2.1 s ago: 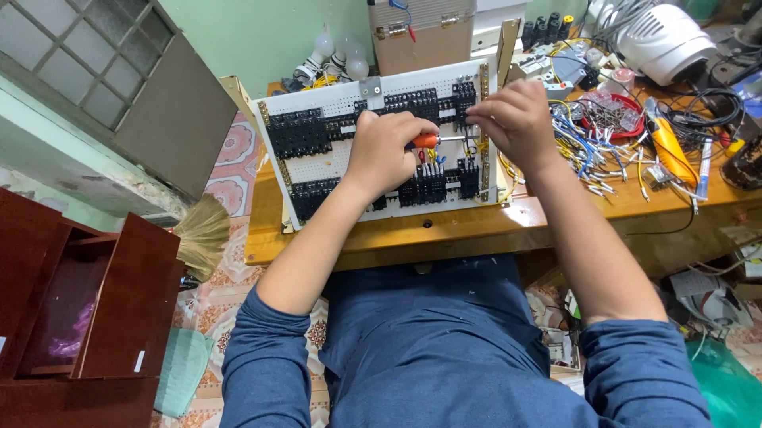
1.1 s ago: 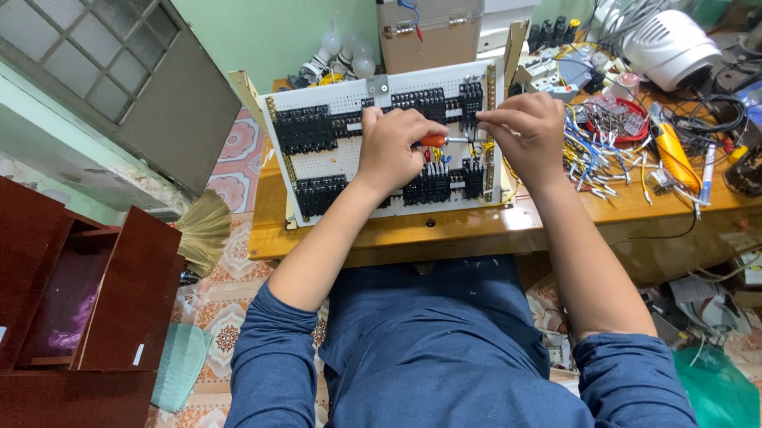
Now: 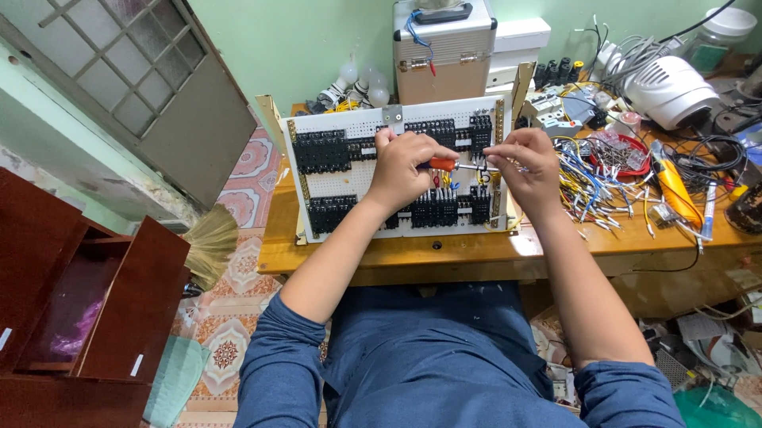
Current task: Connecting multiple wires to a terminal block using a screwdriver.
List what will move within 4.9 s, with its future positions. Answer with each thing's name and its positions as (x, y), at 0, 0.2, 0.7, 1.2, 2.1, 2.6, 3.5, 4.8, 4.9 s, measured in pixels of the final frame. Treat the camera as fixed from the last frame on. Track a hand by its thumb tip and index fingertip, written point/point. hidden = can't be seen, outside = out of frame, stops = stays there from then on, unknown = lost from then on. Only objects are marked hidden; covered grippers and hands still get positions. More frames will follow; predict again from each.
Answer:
orange and blue screwdriver: (443, 164) (445, 162) (454, 172) (456, 174) (420, 191) (431, 208) (406, 243) (449, 230) (456, 229)
short black wire: (483, 165) (482, 165) (488, 172) (488, 172) (483, 171) (478, 180) stops
left hand: (422, 169)/(456, 159) (423, 171)/(456, 155) (432, 172)/(461, 163) (436, 171)/(458, 170) (399, 204)/(423, 180) (424, 239)/(432, 203) (403, 272)/(406, 238) (454, 248)/(443, 226) (462, 247)/(451, 225)
right hand: (488, 153)/(489, 150) (480, 166)/(480, 159) (476, 182)/(483, 177) (473, 175)/(488, 162) (483, 179)/(488, 167) (479, 187)/(478, 175) stops

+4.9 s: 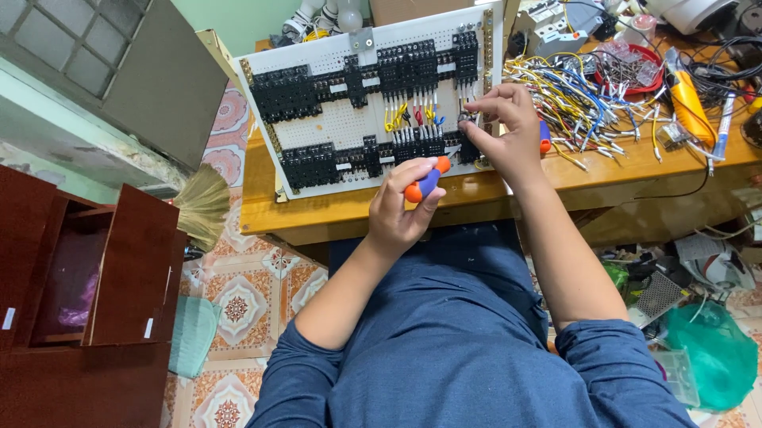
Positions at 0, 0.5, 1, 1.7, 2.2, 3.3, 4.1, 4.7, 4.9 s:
orange and blue screwdriver: (437, 171) (443, 165) (429, 174) (434, 183) (432, 187) (432, 189) (437, 196) (439, 180) (444, 165)
left hand: (445, 191)/(431, 167) (452, 185)/(439, 162) (433, 194)/(419, 171) (437, 205)/(425, 182) (435, 208)/(422, 186) (434, 208)/(422, 187) (441, 214)/(429, 196) (446, 195)/(429, 176) (455, 182)/(437, 161)
right hand: (461, 122)/(467, 105) (470, 123)/(479, 109) (458, 118)/(470, 118) (462, 120)/(474, 112) (463, 116)/(475, 118) (458, 118)/(473, 126) (464, 121)/(475, 121) (463, 119)/(471, 107) (461, 119)/(471, 106)

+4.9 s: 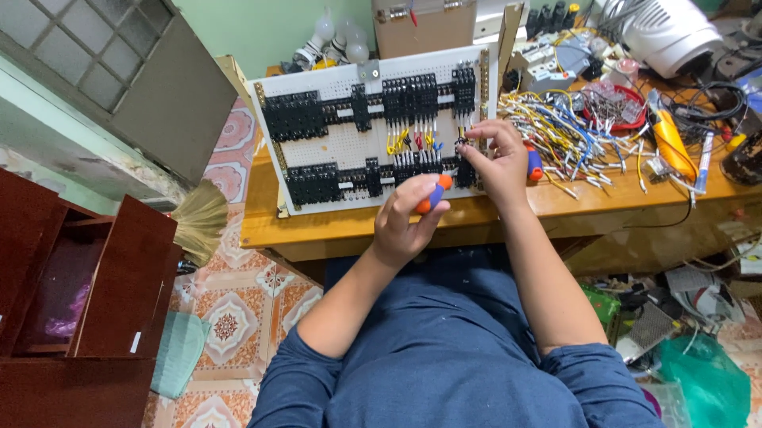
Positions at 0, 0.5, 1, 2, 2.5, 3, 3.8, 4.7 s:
orange and blue screwdriver: (441, 188) (453, 182) (455, 184) (461, 189) (471, 186) stops
left hand: (451, 204)/(434, 184) (467, 201)/(463, 191) (471, 210)/(472, 201) (478, 214)/(480, 207) (482, 213)/(498, 203) (477, 207)/(495, 193) (478, 206)/(492, 188) (475, 205)/(495, 198)
right hand: (458, 146)/(468, 134) (459, 145)/(468, 133) (459, 145)/(468, 132) (460, 147)/(503, 107) stops

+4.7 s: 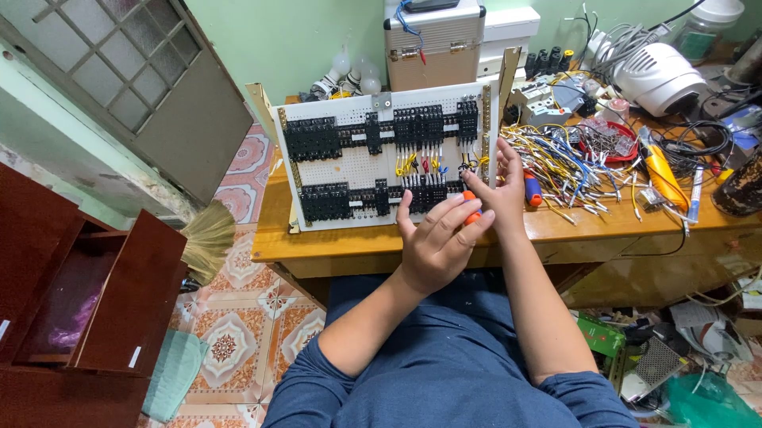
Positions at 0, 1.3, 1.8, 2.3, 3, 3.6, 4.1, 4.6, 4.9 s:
orange and blue screwdriver: (470, 207) (389, 212) (344, 235) (351, 238) (358, 259) (404, 300) (392, 295) (392, 291) (377, 291)
left hand: (476, 222)/(494, 215) (362, 216)/(358, 201) (312, 235)/(298, 214) (319, 234)/(306, 213) (389, 296)/(392, 254) (423, 315)/(411, 322) (409, 310)/(401, 325) (409, 303)/(400, 319) (391, 299)/(393, 306)
right hand: (460, 176)/(500, 139) (455, 171)/(483, 138) (451, 164)/(458, 163) (465, 164)/(465, 160) (425, 270)/(423, 272) (431, 307)/(422, 290) (507, 364)/(474, 366) (497, 397)/(471, 391) (441, 285)/(437, 282)

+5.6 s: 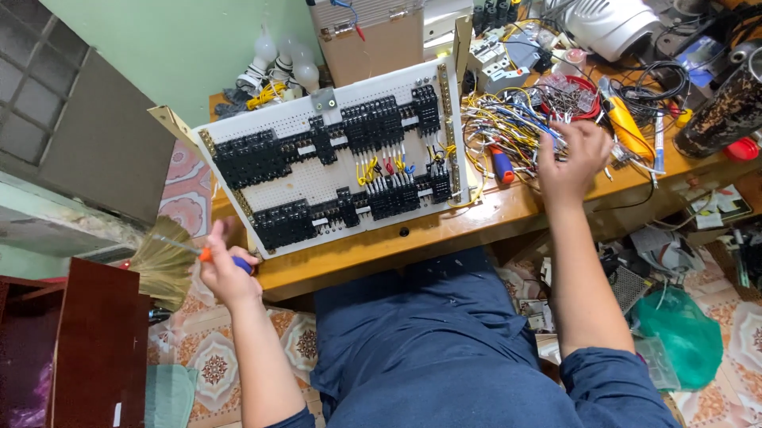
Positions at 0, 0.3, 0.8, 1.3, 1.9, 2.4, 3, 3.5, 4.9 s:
orange and blue screwdriver: (211, 254) (221, 251) (229, 254) (234, 251) stops
short blue wire: hidden hidden hidden hidden hidden hidden (528, 112) (563, 104) hidden
left hand: (209, 238)/(217, 225) (230, 236)/(230, 221) (241, 240)/(233, 225) (247, 241)/(240, 222) stops
right hand: (545, 131)/(553, 125) (505, 125)/(516, 110) (509, 125)/(517, 119) (520, 129)/(524, 128) (523, 120)/(524, 121) (517, 120)/(513, 118) (530, 119)/(526, 113) (554, 116)/(551, 118) (509, 128)/(512, 126)

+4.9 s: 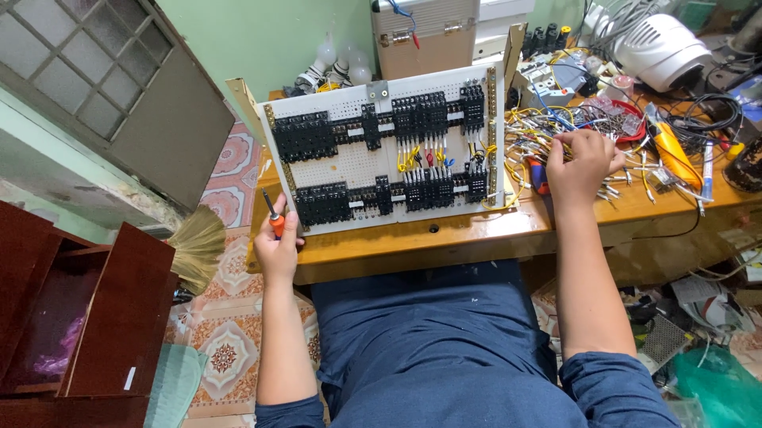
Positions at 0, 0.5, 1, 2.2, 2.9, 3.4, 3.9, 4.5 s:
orange and blue screwdriver: (277, 221) (277, 221) (259, 226) (269, 223) stops
short yellow wire: (564, 150) (588, 131) (463, 198) (555, 159) hidden hidden hidden hidden
left hand: (291, 213)/(280, 197) (291, 214)/(281, 196) (264, 217)/(260, 204) (276, 215)/(272, 202) (283, 215)/(278, 202) stops
right hand: (552, 142)/(556, 139) (590, 141)/(588, 138) (477, 210)/(473, 205) (545, 151)/(550, 150) (553, 145)/(561, 147) (528, 158)/(536, 156) (547, 145)/(548, 153) (546, 143)/(550, 144)

